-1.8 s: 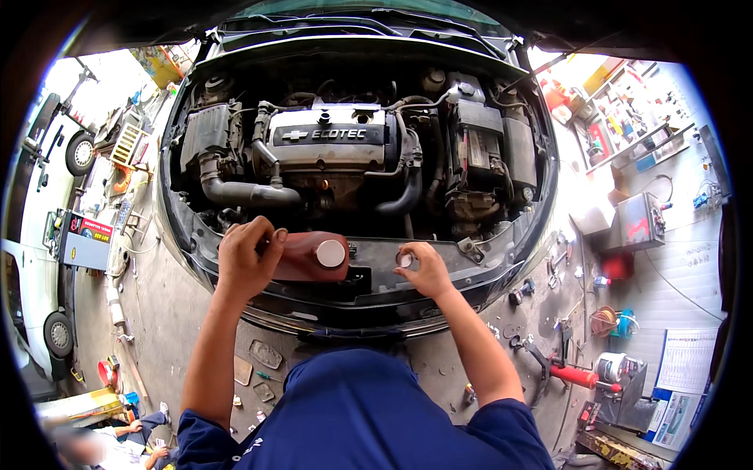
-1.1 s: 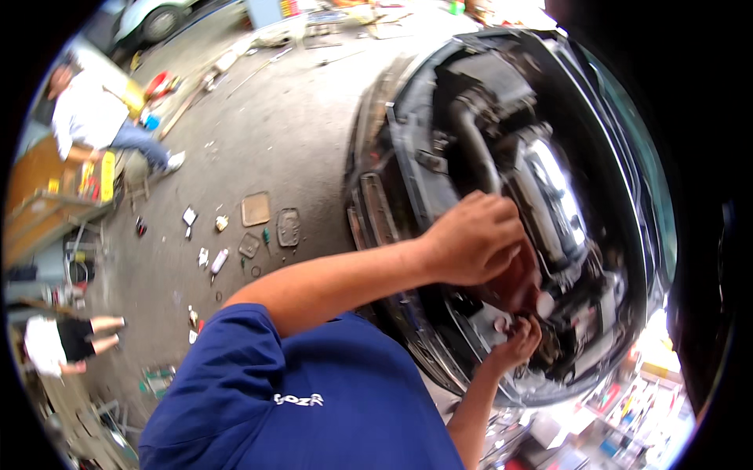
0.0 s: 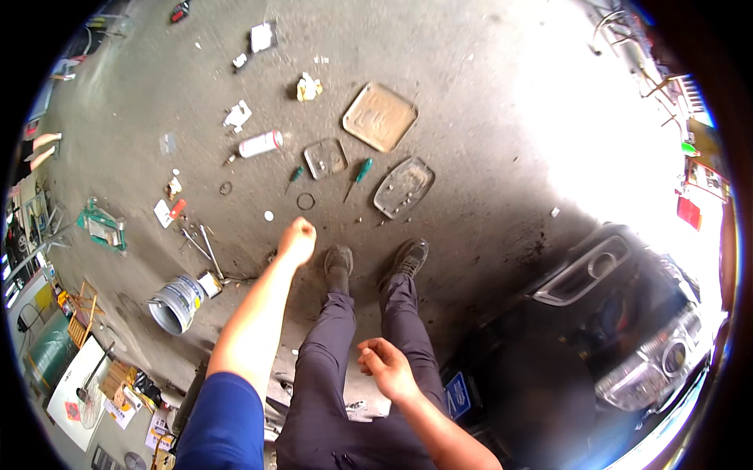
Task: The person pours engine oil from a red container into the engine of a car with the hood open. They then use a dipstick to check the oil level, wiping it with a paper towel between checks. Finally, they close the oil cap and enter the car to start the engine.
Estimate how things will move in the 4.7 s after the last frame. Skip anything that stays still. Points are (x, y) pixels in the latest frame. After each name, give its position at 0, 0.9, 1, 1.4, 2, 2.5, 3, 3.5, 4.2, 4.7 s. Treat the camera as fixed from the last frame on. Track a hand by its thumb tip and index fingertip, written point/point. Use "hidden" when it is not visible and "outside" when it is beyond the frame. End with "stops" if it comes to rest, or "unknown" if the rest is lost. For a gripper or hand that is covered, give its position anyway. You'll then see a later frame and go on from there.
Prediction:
small green-handled screwdriver: (294, 177) (330, 222) (369, 287) (402, 455) outside outside outside outside outside outside
left hand: (313, 230)/(309, 232) (322, 229)/(319, 222) (354, 289)/(358, 281) (392, 468)/(390, 459) outside outside stops
right hand: (365, 350)/(360, 348) (361, 329)/(355, 329) (373, 324)/(385, 313) (420, 462)/(420, 449) outside outside outside outside outside outside

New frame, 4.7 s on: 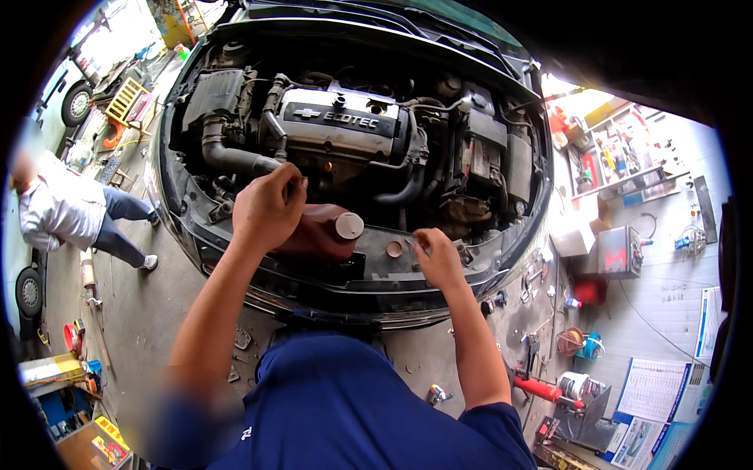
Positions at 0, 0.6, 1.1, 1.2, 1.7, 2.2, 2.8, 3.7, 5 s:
red oil jug: (320, 234) (333, 238) (341, 233) (340, 231) (309, 232) (335, 186) (412, 163) stops
small green-handled screwdriver: (414, 244) (422, 252) (429, 259) (429, 259) (429, 259) (429, 259) hidden hidden hidden
round white foil seal: (349, 226) (385, 241) hidden hidden hidden hidden hidden hidden hidden
left hand: (304, 181)/(296, 183) (312, 186)/(302, 189) (326, 204)/(305, 203) (326, 214)/(306, 207) (300, 247)/(285, 224) (371, 146)/(344, 146) (393, 103)/(386, 106) (376, 107)/(378, 106) (372, 114)/(375, 113)
right hand: (415, 246)/(417, 235) (390, 229)/(397, 234) (418, 402)/(426, 403) (410, 401)/(419, 402) (415, 310)/(417, 306) (410, 198)/(382, 193) (453, 174)/(431, 165) (464, 171)/(447, 173) (461, 162)/(447, 165)

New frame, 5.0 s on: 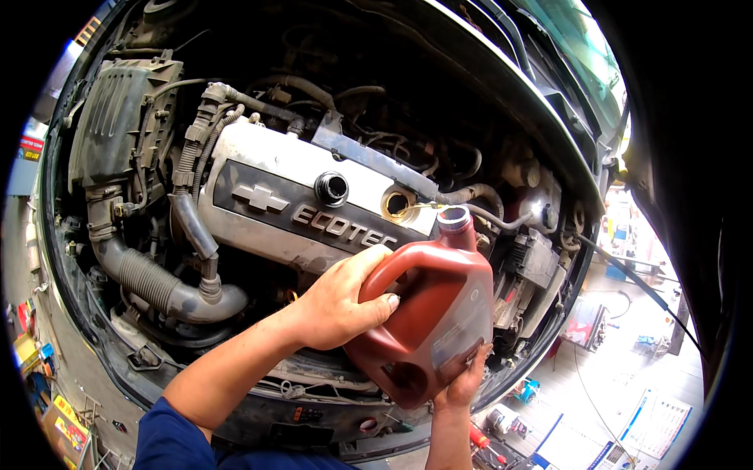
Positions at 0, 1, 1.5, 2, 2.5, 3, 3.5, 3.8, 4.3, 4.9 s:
red oil jug: (426, 315) (427, 330) (427, 336) (427, 337) (427, 338) (429, 339) stops
left hand: (398, 303)/(400, 269) (403, 314)/(398, 289) (403, 315)/(396, 291) (403, 315)/(395, 293) (402, 316)/(396, 292) (402, 317)/(395, 295) (403, 317)/(395, 295) (403, 319)/(396, 296) (403, 319)/(399, 294) (407, 320)/(405, 285)
right hand: (491, 345)/(469, 323) (491, 361)/(469, 339) (491, 365)/(468, 342) (491, 366)/(468, 343) (490, 368)/(467, 345) (491, 369)/(467, 347) (493, 371)/(469, 349) stops

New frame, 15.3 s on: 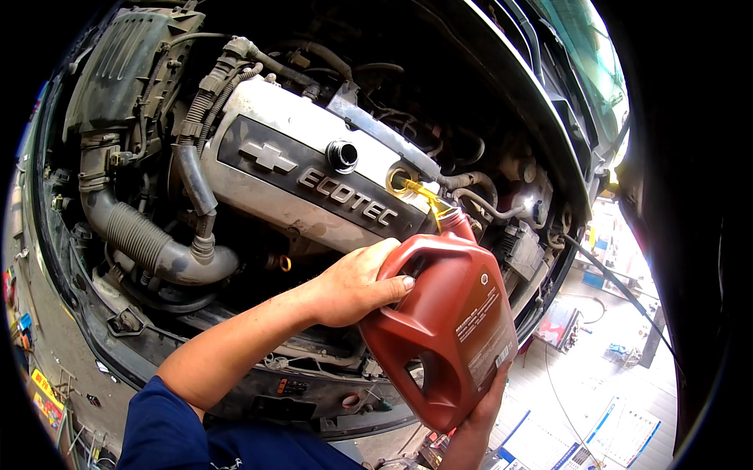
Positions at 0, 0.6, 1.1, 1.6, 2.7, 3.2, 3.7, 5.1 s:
red oil jug: (441, 323) (438, 319) (427, 298) (420, 283) outside (114, 429) (170, 387) hidden
left hand: (412, 285)/(410, 261) (410, 281)/(408, 251) (398, 260)/(394, 239) (398, 246)/(396, 221) outside (134, 441)/(132, 438) (169, 390)/(173, 390) (71, 396)/(72, 397)
right hand: (512, 360)/(488, 341) (508, 355)/(483, 337) (490, 335)/(467, 313) (477, 325)/(457, 301) (370, 393)/(333, 360) (168, 371)/(161, 334) (215, 358)/(230, 325) unknown

